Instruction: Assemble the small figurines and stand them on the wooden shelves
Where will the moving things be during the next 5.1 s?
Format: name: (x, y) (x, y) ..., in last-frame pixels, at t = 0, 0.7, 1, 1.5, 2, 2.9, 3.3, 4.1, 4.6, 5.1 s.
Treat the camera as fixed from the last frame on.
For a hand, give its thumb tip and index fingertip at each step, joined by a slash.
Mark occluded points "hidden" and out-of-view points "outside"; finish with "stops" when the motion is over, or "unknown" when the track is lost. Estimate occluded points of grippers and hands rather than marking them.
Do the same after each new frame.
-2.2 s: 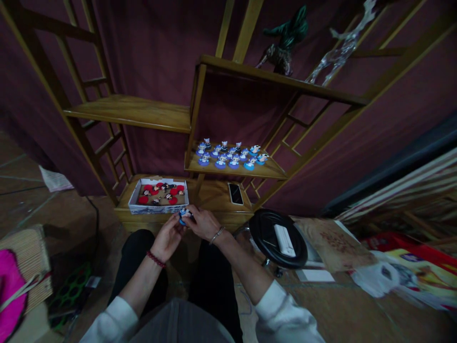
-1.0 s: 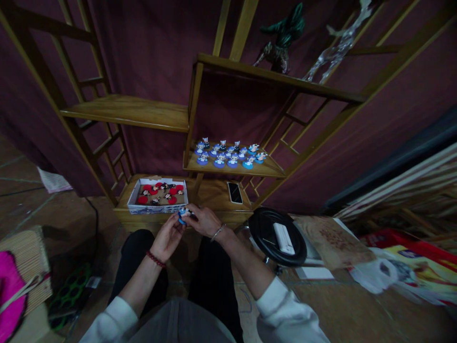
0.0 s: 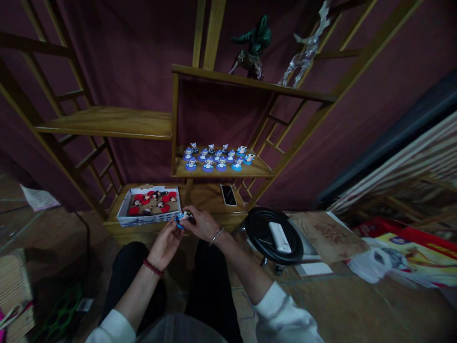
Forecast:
small figurine with a round blue base: (182, 218) (192, 218) (191, 217) (189, 213) (177, 203) (180, 206) (182, 207) (178, 211) (177, 213) (173, 216)
left hand: (177, 223)/(177, 218) (188, 224)/(187, 218) (188, 224)/(187, 215) (188, 222)/(185, 209) (181, 211)/(177, 193) (178, 214)/(177, 203) (180, 217)/(178, 204) (175, 220)/(175, 209) (174, 220)/(175, 213) (171, 223)/(174, 216)
right hand: (182, 222)/(182, 212) (192, 224)/(192, 209) (192, 226)/(192, 210) (192, 221)/(191, 210) (176, 210)/(177, 199) (183, 206)/(182, 198) (185, 208)/(183, 198) (181, 212)/(179, 202) (179, 214)/(177, 204) (175, 217)/(170, 212)

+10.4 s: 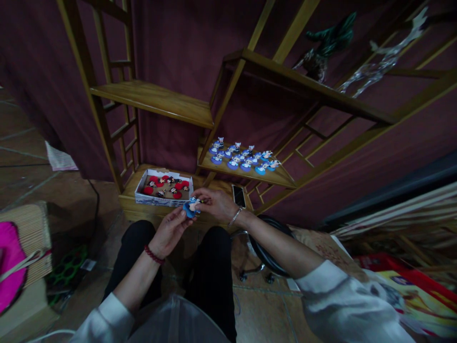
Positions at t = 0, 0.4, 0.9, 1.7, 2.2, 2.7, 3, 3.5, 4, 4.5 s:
left hand: (187, 212)/(190, 209) (186, 213)/(190, 206) (187, 213)/(189, 209) (187, 216)/(188, 207) (188, 218)/(187, 205) (193, 221)/(190, 206) (186, 216)/(187, 203) (186, 216)/(185, 205) (187, 220)/(185, 207) (191, 220)/(186, 209)

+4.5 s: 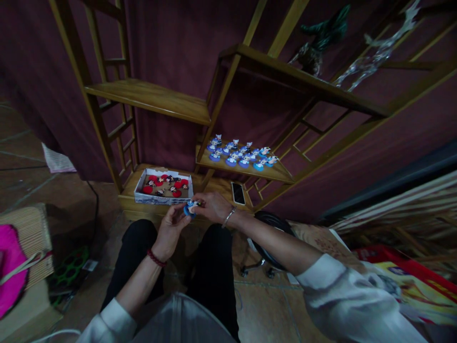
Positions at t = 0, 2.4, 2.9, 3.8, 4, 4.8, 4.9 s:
small figurine with a round blue base: (191, 207) (201, 191) (203, 192) (213, 193) (220, 193) (245, 191) (250, 190)
right hand: (192, 209)/(190, 202) (197, 201)/(198, 195) (198, 201)/(200, 195) (211, 202)/(211, 194) (217, 202)/(217, 190) (246, 200)/(243, 193) (249, 199)/(247, 193)

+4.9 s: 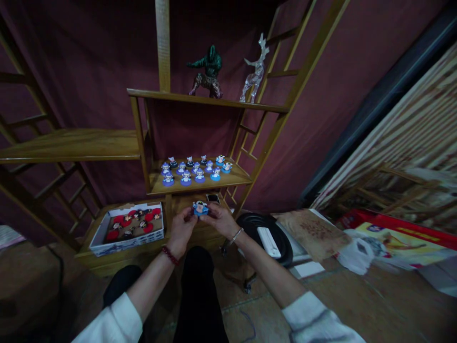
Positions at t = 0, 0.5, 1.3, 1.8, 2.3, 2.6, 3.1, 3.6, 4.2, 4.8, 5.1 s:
small figurine with a round blue base: (201, 208) (218, 200) (240, 176) (236, 173) stops
left hand: (198, 216)/(199, 208) (215, 208)/(217, 199) (237, 196)/(241, 181) (235, 191)/(239, 178) (235, 194)/(236, 181) stops
right hand: (200, 218)/(200, 211) (219, 209)/(218, 199) (239, 184)/(240, 175) (235, 179)/(237, 172) (233, 181)/(234, 173) (233, 181)/(232, 172) (236, 176)/(235, 169) (232, 172)/(229, 164) (229, 173)/(225, 165) (228, 173)/(224, 162) (228, 173)/(224, 162)

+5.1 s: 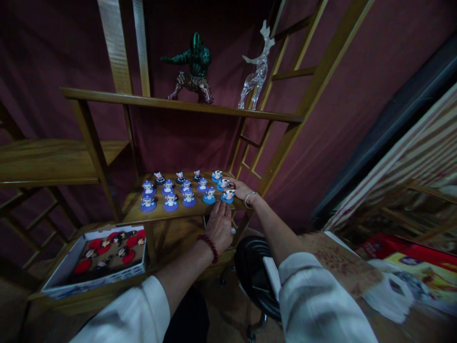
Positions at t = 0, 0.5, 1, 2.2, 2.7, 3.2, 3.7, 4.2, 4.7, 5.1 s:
left hand: (229, 228)/(230, 207) (230, 229)/(230, 207) (231, 230)/(229, 207) (234, 227)/(233, 207) (233, 227)/(233, 208) (233, 227)/(232, 207) (228, 237)/(230, 211) (221, 251)/(225, 227) (210, 264)/(214, 251) (190, 298)/(197, 280)
right hand: (224, 192)/(219, 178) (234, 189)/(230, 180) (233, 205)/(231, 189) (232, 203)/(233, 191) (232, 202)/(232, 192) (233, 203)/(234, 191) (237, 206)/(239, 194) (239, 215)/(237, 207) (230, 222)/(225, 217) (198, 249)/(192, 244)

